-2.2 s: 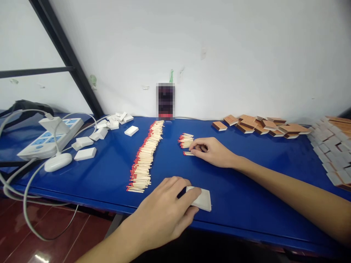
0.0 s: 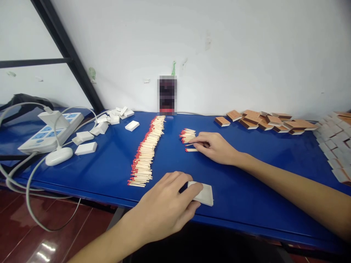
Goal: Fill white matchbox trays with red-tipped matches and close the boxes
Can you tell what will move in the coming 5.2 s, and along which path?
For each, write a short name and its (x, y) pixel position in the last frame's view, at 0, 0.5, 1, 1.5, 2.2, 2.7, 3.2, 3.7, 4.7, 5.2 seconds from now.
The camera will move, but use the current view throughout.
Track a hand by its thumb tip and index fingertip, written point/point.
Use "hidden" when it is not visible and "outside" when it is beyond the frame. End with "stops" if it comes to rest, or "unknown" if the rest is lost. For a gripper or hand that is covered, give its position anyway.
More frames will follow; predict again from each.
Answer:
right hand: (195, 143)/(187, 145) (195, 143)/(191, 147) (195, 144)/(192, 147) (193, 145)/(195, 147) (193, 144)/(190, 146) (195, 142)/(189, 144) (195, 143)/(189, 144) (195, 144)/(189, 146) (193, 145)/(191, 147) (194, 143)/(191, 144)

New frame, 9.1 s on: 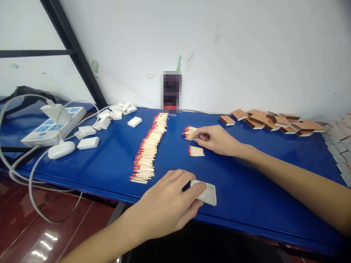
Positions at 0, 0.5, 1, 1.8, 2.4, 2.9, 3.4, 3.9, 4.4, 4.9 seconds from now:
red-tipped match: hidden hidden hidden (190, 138) (195, 143) (196, 144) hidden hidden hidden hidden
right hand: (195, 140)/(192, 141) (192, 140)/(191, 141) (195, 145)/(198, 148) (192, 139)/(191, 141) (196, 142)/(197, 145) (194, 138)/(190, 139) (193, 138)/(192, 139) (194, 140)/(197, 142) (194, 138)/(190, 138) (194, 140)/(194, 142)

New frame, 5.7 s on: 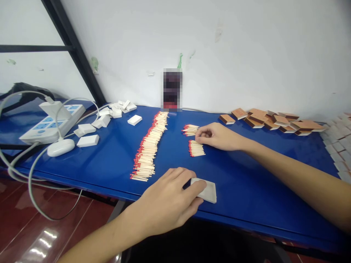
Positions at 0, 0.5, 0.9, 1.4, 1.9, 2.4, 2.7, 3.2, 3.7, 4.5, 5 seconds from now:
red-tipped match: hidden hidden hidden (190, 134) (194, 138) (195, 141) hidden hidden hidden hidden hidden
red-tipped match: hidden hidden hidden hidden hidden hidden hidden hidden hidden (189, 136) (195, 139)
right hand: (196, 140)/(198, 144) (195, 153)/(204, 146) (195, 136)/(197, 139) (194, 135)/(190, 137) (197, 138)/(199, 141) (199, 142)/(200, 145) (196, 140)/(196, 143) (196, 135)/(191, 137) (194, 135)/(189, 137) (194, 136)/(190, 137) (200, 140)/(202, 143)

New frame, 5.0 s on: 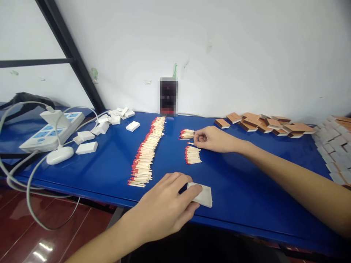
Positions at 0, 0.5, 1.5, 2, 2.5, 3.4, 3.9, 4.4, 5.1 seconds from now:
red-tipped match: hidden hidden (184, 138) (184, 138) (184, 138) (186, 141) (187, 142) (191, 144) hidden
right hand: (196, 144)/(198, 147) (189, 142)/(191, 146) (189, 139)/(184, 141) (190, 140)/(184, 140) (189, 141)/(182, 139) (188, 140)/(185, 142) (187, 141)/(183, 143) (193, 143)/(188, 146) (187, 137)/(183, 140)

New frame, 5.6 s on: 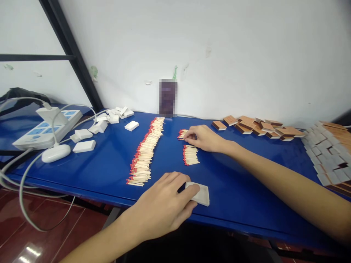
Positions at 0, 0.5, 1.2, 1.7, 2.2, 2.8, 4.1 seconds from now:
red-tipped match: (183, 139) (184, 142) (189, 145) hidden hidden hidden hidden
right hand: (185, 139)/(183, 142) (186, 141)/(183, 143) (189, 145)/(189, 148) (188, 154)/(184, 142) (188, 164)/(182, 142) (188, 161)/(183, 143) (187, 157)/(185, 145)

